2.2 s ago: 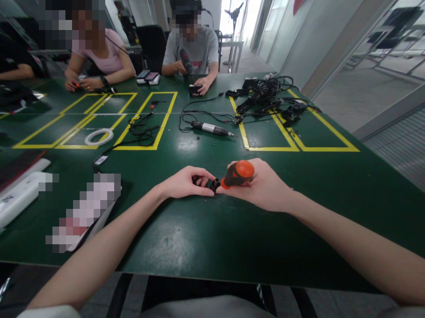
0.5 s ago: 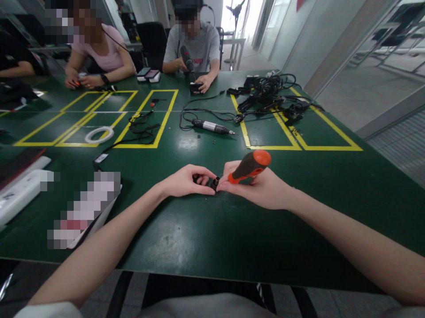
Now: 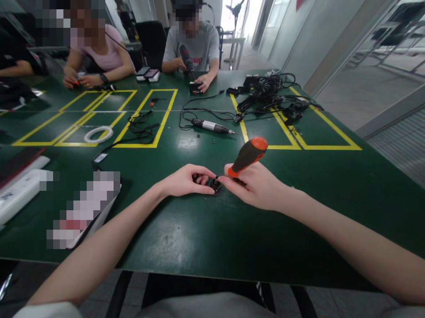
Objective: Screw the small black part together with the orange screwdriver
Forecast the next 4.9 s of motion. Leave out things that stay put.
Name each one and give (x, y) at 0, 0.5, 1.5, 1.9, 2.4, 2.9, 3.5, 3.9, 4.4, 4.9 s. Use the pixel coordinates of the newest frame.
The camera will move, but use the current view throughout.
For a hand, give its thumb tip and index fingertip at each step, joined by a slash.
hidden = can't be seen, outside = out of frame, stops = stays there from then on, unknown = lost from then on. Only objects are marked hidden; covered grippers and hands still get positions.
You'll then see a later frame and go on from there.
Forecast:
orange and black screwdriver: (242, 163) (236, 158) (235, 161) (233, 165) (228, 162) (231, 174) (235, 176) (231, 161) (238, 164) (243, 167)
left hand: (216, 195)/(216, 185) (216, 194)/(215, 187) (216, 194)/(213, 188) (216, 194)/(213, 187) (216, 194)/(214, 187) (216, 194)/(215, 186) (216, 195)/(213, 186) (214, 196)/(214, 183) (219, 200)/(210, 186) (222, 201)/(207, 188)
right hand: (218, 178)/(229, 191) (221, 180)/(222, 185) (216, 180)/(214, 190) (212, 184)/(214, 183) (214, 189)/(217, 187) (217, 193)/(221, 187) (215, 193)/(222, 188) (217, 183)/(215, 171) (218, 180)/(220, 184) (230, 185)/(220, 178)

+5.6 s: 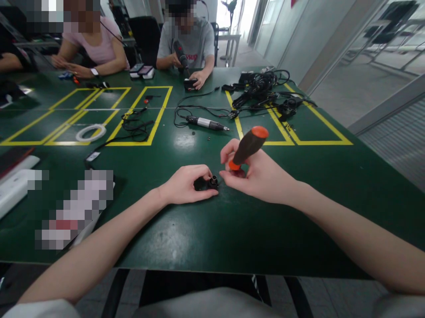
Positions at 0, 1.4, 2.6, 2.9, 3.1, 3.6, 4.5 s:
orange and black screwdriver: (242, 154) (240, 150) (238, 152) (243, 151) (238, 158) (248, 157) (244, 174)
small black part: (207, 184) (211, 180) (216, 178) (216, 178) (216, 179) (212, 178) (209, 181)
left hand: (217, 193)/(204, 185) (215, 186)/(217, 182) (220, 186)/(223, 173) (220, 186)/(223, 172) (219, 187)/(224, 174) (218, 188)/(218, 179) (217, 189)/(216, 178)
right hand: (222, 175)/(223, 170) (223, 167)/(223, 166) (218, 168)/(225, 167) (221, 168)/(227, 168) (219, 171)/(224, 175) (225, 167)/(228, 174) (219, 178)/(227, 181)

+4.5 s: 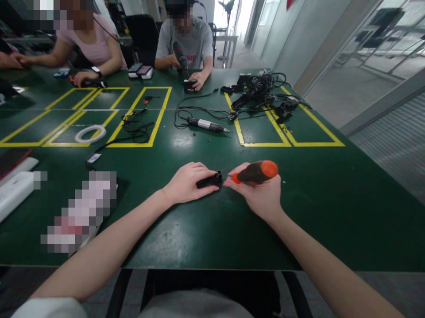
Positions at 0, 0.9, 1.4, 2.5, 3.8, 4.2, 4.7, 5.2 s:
orange and black screwdriver: (246, 175) (245, 165) (251, 166) (248, 161) (246, 161) (251, 162) (253, 158) (252, 157)
left hand: (219, 189)/(217, 178) (219, 188)/(214, 181) (219, 188)/(216, 181) (219, 188)/(217, 181) (223, 191)/(211, 185) (223, 191)/(211, 184) (220, 190)/(215, 184) (220, 191)/(215, 184)
right hand: (222, 179)/(229, 181) (224, 176)/(230, 177) (228, 175)/(230, 178) (229, 174)/(229, 178) (226, 175)/(231, 178) (227, 174)/(232, 178) (233, 171)/(235, 174) (235, 172)/(233, 167)

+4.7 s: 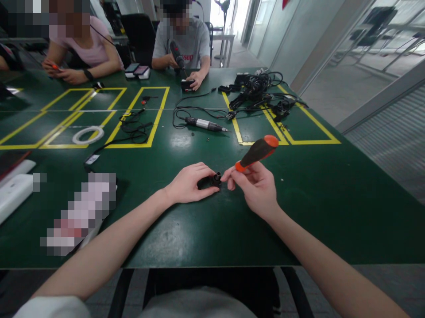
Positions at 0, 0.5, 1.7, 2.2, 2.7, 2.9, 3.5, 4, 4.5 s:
orange and black screwdriver: (250, 157) (250, 156) (241, 159) (240, 156) (237, 161) (232, 158) (231, 165) (237, 161) (230, 153)
small black part: (210, 182) (210, 182) (209, 182) (210, 182) (209, 181) (210, 182) (210, 180) (209, 178) (220, 177)
left hand: (219, 189)/(214, 183) (219, 190)/(214, 184) (219, 189)/(215, 182) (218, 188)/(215, 183) (217, 188)/(216, 182) (217, 188)/(216, 181) (217, 188)/(214, 178) (215, 184)/(215, 181) (216, 165)/(224, 141)
right hand: (231, 170)/(233, 173) (233, 171)/(231, 166) (226, 178)/(228, 171) (230, 170)/(223, 170) (228, 173)/(224, 179) (220, 180)/(224, 172) (221, 179)/(225, 175) (222, 174)/(225, 174) (224, 169)/(217, 173)

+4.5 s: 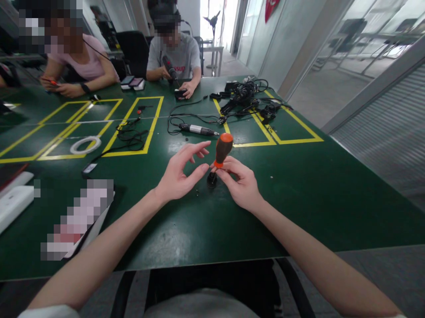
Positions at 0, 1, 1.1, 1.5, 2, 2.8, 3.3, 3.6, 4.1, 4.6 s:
orange and black screwdriver: (221, 155) (211, 155) (210, 161) (209, 152) (212, 147) (211, 147) (213, 148) (210, 148) stops
left hand: (208, 166)/(214, 144) (237, 143)/(214, 157) (228, 133)/(221, 155) (229, 133)/(239, 144) (221, 114)/(225, 140) (225, 134)/(226, 128) (221, 129)/(229, 130) (223, 134)/(222, 142) (220, 136)/(224, 137) (220, 133)/(230, 128)
right hand: (216, 170)/(210, 174) (213, 188)/(213, 180) (211, 189)/(214, 181) (210, 189)/(206, 178) (212, 187)/(208, 180) (212, 183)/(212, 175) stops

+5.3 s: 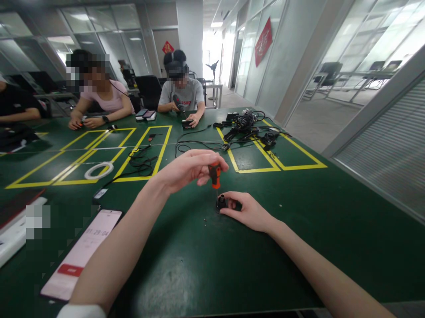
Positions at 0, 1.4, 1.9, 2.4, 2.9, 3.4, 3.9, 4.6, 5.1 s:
left hand: (224, 158)/(225, 169) (226, 163)/(226, 164) (224, 177)/(243, 153) (223, 178)/(245, 160) (223, 179)/(249, 153) (222, 180)/(252, 155) stops

